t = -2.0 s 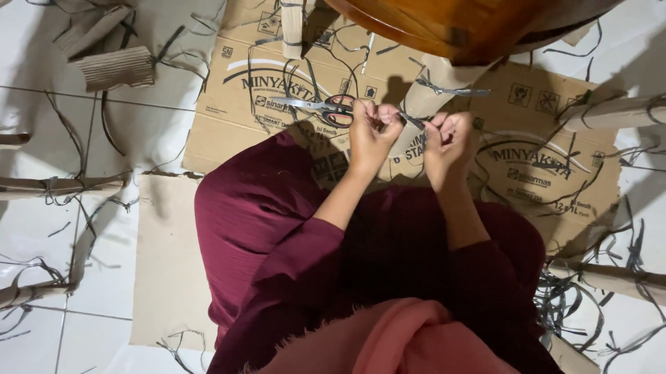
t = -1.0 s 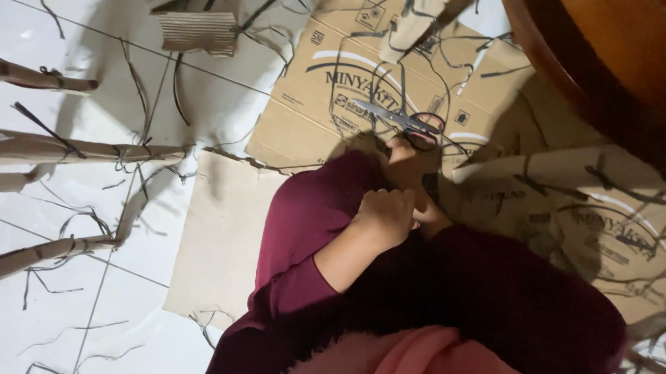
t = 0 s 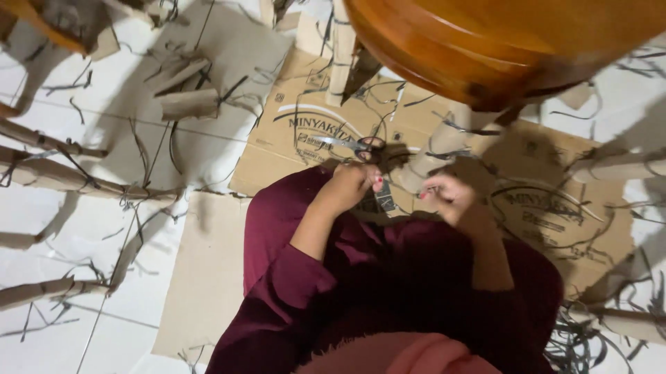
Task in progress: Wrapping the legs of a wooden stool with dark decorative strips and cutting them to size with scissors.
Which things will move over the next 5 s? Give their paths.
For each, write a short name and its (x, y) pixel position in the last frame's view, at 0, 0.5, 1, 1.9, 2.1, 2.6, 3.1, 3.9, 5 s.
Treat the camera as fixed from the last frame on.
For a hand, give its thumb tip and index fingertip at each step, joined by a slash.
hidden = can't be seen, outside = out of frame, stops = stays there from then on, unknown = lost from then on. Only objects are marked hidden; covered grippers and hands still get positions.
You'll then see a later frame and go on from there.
thin dark plastic strip: (401, 188) (432, 207) (423, 181) (379, 176) (383, 179) (431, 159) (397, 181) (402, 162) (380, 191)
left hand: (380, 178)/(377, 186) (400, 211)/(393, 214) (421, 182)/(418, 152) (382, 166)/(375, 143) (383, 173)/(375, 145) (393, 203)/(399, 204) (368, 178)/(365, 174) (373, 173)/(368, 142) (346, 175)/(350, 172)
right hand: (423, 198)/(419, 187) (467, 190)/(463, 213) (411, 183)/(421, 174) (370, 177)/(379, 179) (374, 179)/(385, 180) (414, 173)/(417, 161) (412, 196)/(413, 194) (424, 146)/(419, 144) (418, 165)/(404, 163)

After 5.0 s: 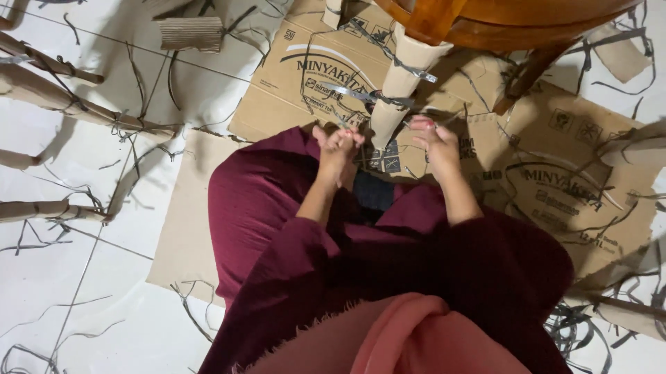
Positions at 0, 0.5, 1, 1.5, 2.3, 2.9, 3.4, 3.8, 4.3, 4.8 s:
thin dark plastic strip: (385, 149) (396, 152) (385, 145) (382, 136) (379, 121) (383, 142) (384, 128) (383, 126) (398, 126) (398, 132)
left hand: (350, 127)/(355, 124) (397, 125)/(400, 120) (388, 137)/(400, 137) (383, 126)/(380, 141) (384, 125)/(377, 125) (386, 143)/(386, 143) (365, 132)/(373, 139) (357, 125)/(366, 141) (386, 122)/(391, 129) (396, 133)/(398, 130)
right hand: (430, 124)/(416, 120) (394, 161)/(390, 152) (395, 145)/(384, 137) (389, 138)/(384, 139) (390, 137)/(383, 137) (386, 146)/(381, 143) (407, 122)/(405, 126) (409, 116)/(413, 118) (411, 132)/(412, 131) (412, 135)/(402, 129)

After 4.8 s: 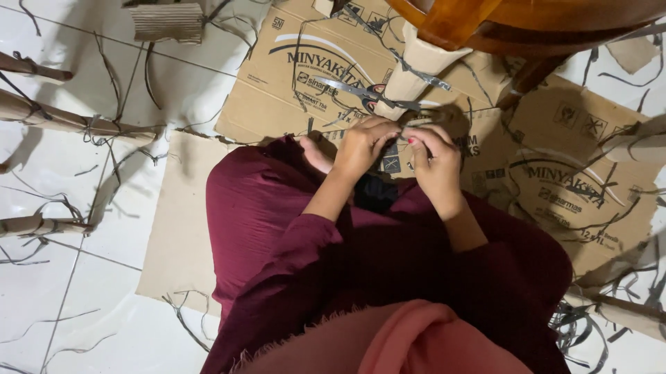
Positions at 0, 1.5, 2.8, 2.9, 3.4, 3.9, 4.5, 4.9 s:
thin dark plastic strip: (401, 135) (387, 130) (381, 118) stops
short gray plastic strip: hidden hidden hidden hidden (316, 128) (308, 107) (309, 147) (269, 139)
left hand: (398, 135)/(400, 132) (374, 144)/(366, 133) (292, 118)/(292, 98) (280, 130)/(283, 112) (318, 172)/(319, 170) (312, 137)/(292, 124) (305, 143)/(304, 145) (275, 141)/(261, 113)
right hand: (416, 137)/(405, 131) (390, 130)/(391, 128) (388, 159)/(391, 156) (369, 151)/(370, 145) (315, 131)/(326, 131) (324, 82)/(319, 83) (328, 124)/(324, 127) (291, 149)/(285, 128)

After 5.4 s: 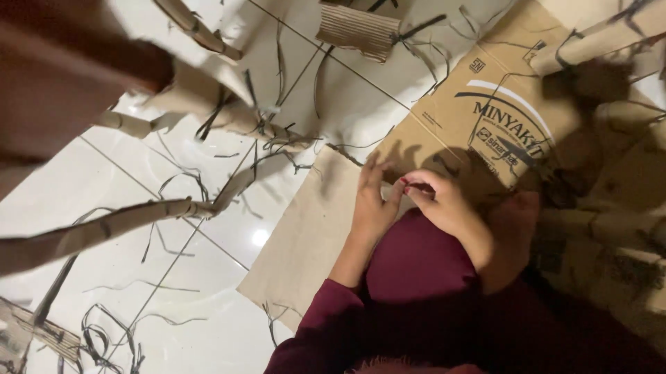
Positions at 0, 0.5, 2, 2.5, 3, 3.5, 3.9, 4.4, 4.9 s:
short gray plastic strip: (403, 184) hidden (477, 202) stops
wide black plastic strip: (349, 156) (349, 156) outside outside outside outside outside outside outside
left hand: (403, 181)/(393, 163) (356, 132)/(333, 107) outside outside outside outside outside outside outside
right hand: (408, 190)/(405, 175) (402, 164)/(395, 156) outside outside outside outside outside outside outside

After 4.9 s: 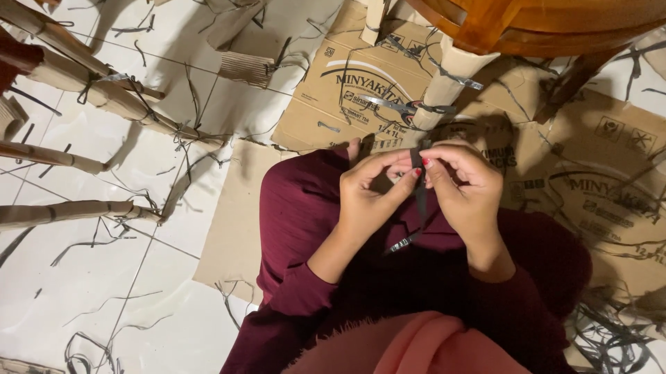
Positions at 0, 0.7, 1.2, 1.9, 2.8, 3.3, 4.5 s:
wide black plastic strip: (419, 183) (408, 179) (408, 175) (409, 182) (412, 178) (422, 189) (426, 182)
left hand: (418, 170)/(409, 151) (412, 163)/(405, 149) (409, 162)/(404, 151) (411, 162)/(407, 150) (410, 162)/(411, 151) (423, 176)/(422, 160) (423, 157)/(429, 153)
right hand: (429, 155)/(424, 152) (420, 158)/(416, 155) (417, 158)/(412, 161) (418, 161)/(414, 164) (418, 167)/(426, 150) (420, 164)/(423, 152) (443, 160)/(443, 156)

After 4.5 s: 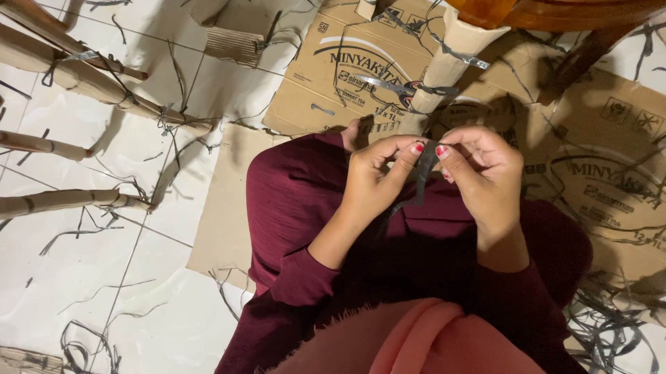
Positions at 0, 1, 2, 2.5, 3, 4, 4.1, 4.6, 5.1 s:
wide black plastic strip: (425, 171) (428, 174) (429, 179) (427, 177) (425, 175) (427, 178) (426, 178) (436, 179) (434, 179)
left hand: (423, 145)/(428, 141) (424, 152)/(420, 132) (417, 149)/(409, 139) (418, 150)/(412, 140) (419, 148)/(416, 145) (428, 156)/(433, 144) (426, 156)/(432, 143) (432, 153)/(427, 145) (423, 153)/(422, 148)
right hand: (443, 147)/(443, 143) (430, 149)/(432, 143) (432, 163)/(428, 155) (432, 163)/(428, 161) (433, 162)/(428, 160) (435, 156)/(434, 151) (435, 157)/(434, 153) (442, 147)/(436, 147) (442, 144)/(438, 148)

